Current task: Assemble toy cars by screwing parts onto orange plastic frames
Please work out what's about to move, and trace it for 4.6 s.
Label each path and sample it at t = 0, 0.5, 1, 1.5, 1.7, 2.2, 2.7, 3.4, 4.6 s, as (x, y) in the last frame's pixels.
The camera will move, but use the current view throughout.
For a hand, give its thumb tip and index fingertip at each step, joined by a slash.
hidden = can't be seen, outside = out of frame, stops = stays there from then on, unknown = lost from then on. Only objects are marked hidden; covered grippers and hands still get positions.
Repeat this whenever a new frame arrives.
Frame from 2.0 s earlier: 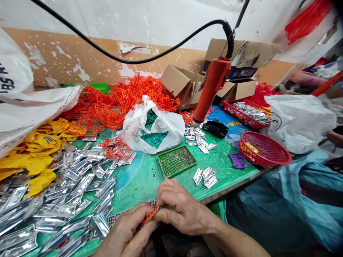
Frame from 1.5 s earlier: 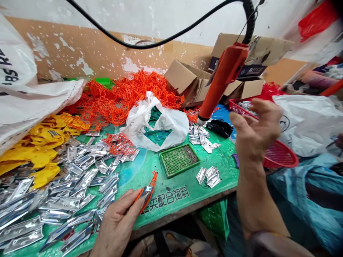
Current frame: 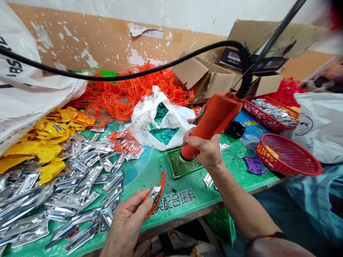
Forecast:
orange plastic car frame: (158, 195) (161, 195) (162, 201) (158, 218) (158, 218) (160, 218) (158, 220) (146, 200) (154, 196)
red electric screwdriver: (211, 126) (211, 128) hidden hidden hidden hidden hidden (223, 129) (231, 124)
silver car side panel: (154, 193) (158, 194) (160, 198) (160, 206) (159, 206) (161, 207) (160, 205) (139, 194) (150, 190)
left hand: (155, 197)/(158, 191) (160, 196)/(162, 190) (163, 202)/(170, 198) (162, 210)/(170, 208) (162, 209)/(168, 211) (167, 210)/(172, 207) (165, 207)/(168, 201) (146, 193)/(139, 195) (155, 187)/(153, 190)
right hand: (184, 137)/(188, 138) (183, 139)/(187, 135) (209, 144)/(209, 124) (195, 198)/(193, 151) (190, 201)/(187, 151) (180, 212)/(175, 151) (184, 219)/(181, 153) (191, 141)/(197, 127) (197, 135)/(203, 124)

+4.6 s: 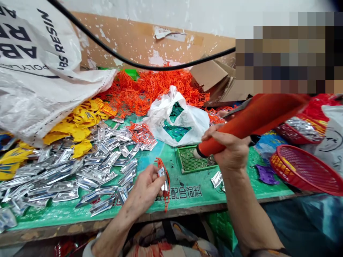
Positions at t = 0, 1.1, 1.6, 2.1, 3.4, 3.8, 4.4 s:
orange plastic car frame: (165, 183) (165, 186) (164, 186) (164, 186) (155, 200) (171, 201) (181, 187)
red electric screwdriver: (249, 123) (240, 141) (241, 146) (256, 143) (283, 68) stops
silver car side panel: (162, 177) (165, 178) (163, 178) (160, 179) (144, 191) (162, 191) (178, 171)
right hand: (213, 132)/(221, 122) (186, 175)/(187, 135) (172, 184)/(176, 153) (187, 176)/(194, 135) unknown

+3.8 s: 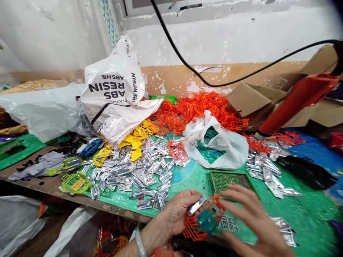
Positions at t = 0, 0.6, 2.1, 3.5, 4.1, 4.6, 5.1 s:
orange plastic car frame: (204, 218) (215, 207) (201, 200) (182, 184) (185, 179) (194, 186) (194, 177)
silver car side panel: (196, 206) (212, 191) hidden hidden hidden hidden hidden
silver car side panel: hidden hidden hidden (192, 168) (198, 176) (196, 185) (199, 190)
left hand: (202, 197)/(200, 199) (193, 178)/(210, 185) (195, 183)/(195, 186) (178, 176)/(178, 178) (181, 173)/(183, 174) (196, 178)/(200, 184) (199, 196)/(204, 196)
right hand: (234, 225)/(226, 205) (219, 216)/(219, 196) (238, 200)/(234, 195) (199, 174)/(192, 170) (201, 181)/(199, 176) (197, 177)/(197, 179) (202, 190)/(199, 191)

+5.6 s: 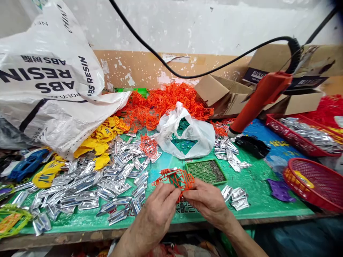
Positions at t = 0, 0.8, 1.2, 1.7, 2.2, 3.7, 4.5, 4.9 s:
orange plastic car frame: (176, 181) (174, 180) (176, 180) (185, 184) (187, 187) (191, 190) (193, 191) (193, 194)
silver car side panel: (169, 172) (169, 172) (174, 172) (186, 170) (190, 173) (187, 176) (186, 177) (186, 181)
left hand: (173, 198)/(184, 192) (176, 200)/(181, 199) (180, 198)/(182, 202) (174, 200)/(180, 198) (174, 199)/(183, 202) (182, 205)/(191, 207) (188, 207)/(191, 210) (188, 211)/(190, 218)
right hand: (187, 200)/(179, 199) (184, 198)/(178, 196) (189, 194)/(181, 191) (197, 200)/(191, 196) (198, 203)/(192, 197) (197, 206)/(194, 205) (194, 205)/(196, 202) (194, 210)/(198, 208)

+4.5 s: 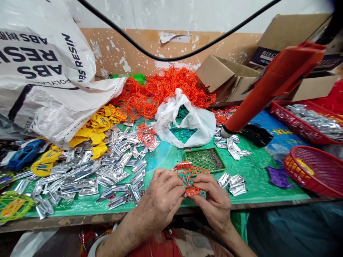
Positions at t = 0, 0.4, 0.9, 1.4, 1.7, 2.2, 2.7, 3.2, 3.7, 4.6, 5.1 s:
orange plastic car frame: (190, 178) (190, 182) (183, 181) (186, 180) (183, 177) (172, 189) (173, 186) (173, 186) (174, 183) stops
red electric screwdriver: (271, 86) (271, 86) (271, 86) (271, 86) (271, 86) (271, 86) (261, 93) (237, 126) (232, 129) (233, 130) (263, 122)
silver car side panel: (183, 165) (183, 169) (178, 168) (180, 168) (175, 167) hidden hidden hidden hidden hidden hidden
silver car side panel: (192, 193) (193, 197) (188, 192) (181, 187) (177, 184) (171, 180) (172, 176) (173, 175) (175, 175) (176, 175) (178, 175)
left hand: (185, 194)/(187, 197) (184, 198)/(187, 204) (180, 195)/(184, 200) (179, 191)/(187, 190) (178, 194)/(188, 194) (177, 182)/(177, 188) (178, 178)/(179, 181) (179, 178)/(178, 178) (181, 176)/(179, 176) (182, 176)/(180, 176) (185, 177)/(180, 176)
right hand: (191, 192)/(193, 189) (190, 197)/(194, 194) (187, 194)/(189, 194) (195, 192)/(189, 196) (190, 191)/(187, 197) (262, 132)/(294, 118) (230, 110)/(239, 95) (205, 138)/(210, 134) (202, 140)/(211, 122) (203, 142)/(209, 126) (217, 140)/(225, 131)

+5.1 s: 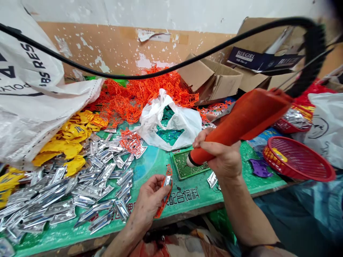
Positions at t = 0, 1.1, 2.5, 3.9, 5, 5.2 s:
red electric screwdriver: (241, 125) (229, 140) (217, 137) (241, 128) (204, 150) (208, 154)
silver car side panel: (167, 182) (169, 183) (160, 181) stops
left hand: (173, 184)/(169, 183) (175, 187)/(173, 182) (164, 174)/(163, 177) (168, 172)/(168, 176) (166, 175)/(167, 178) (166, 175)/(166, 179)
right hand: (201, 143)/(208, 133) (181, 165)/(185, 149) (189, 148)/(193, 146) (197, 151)/(203, 132) (164, 173)/(168, 164) (160, 179)/(165, 174)

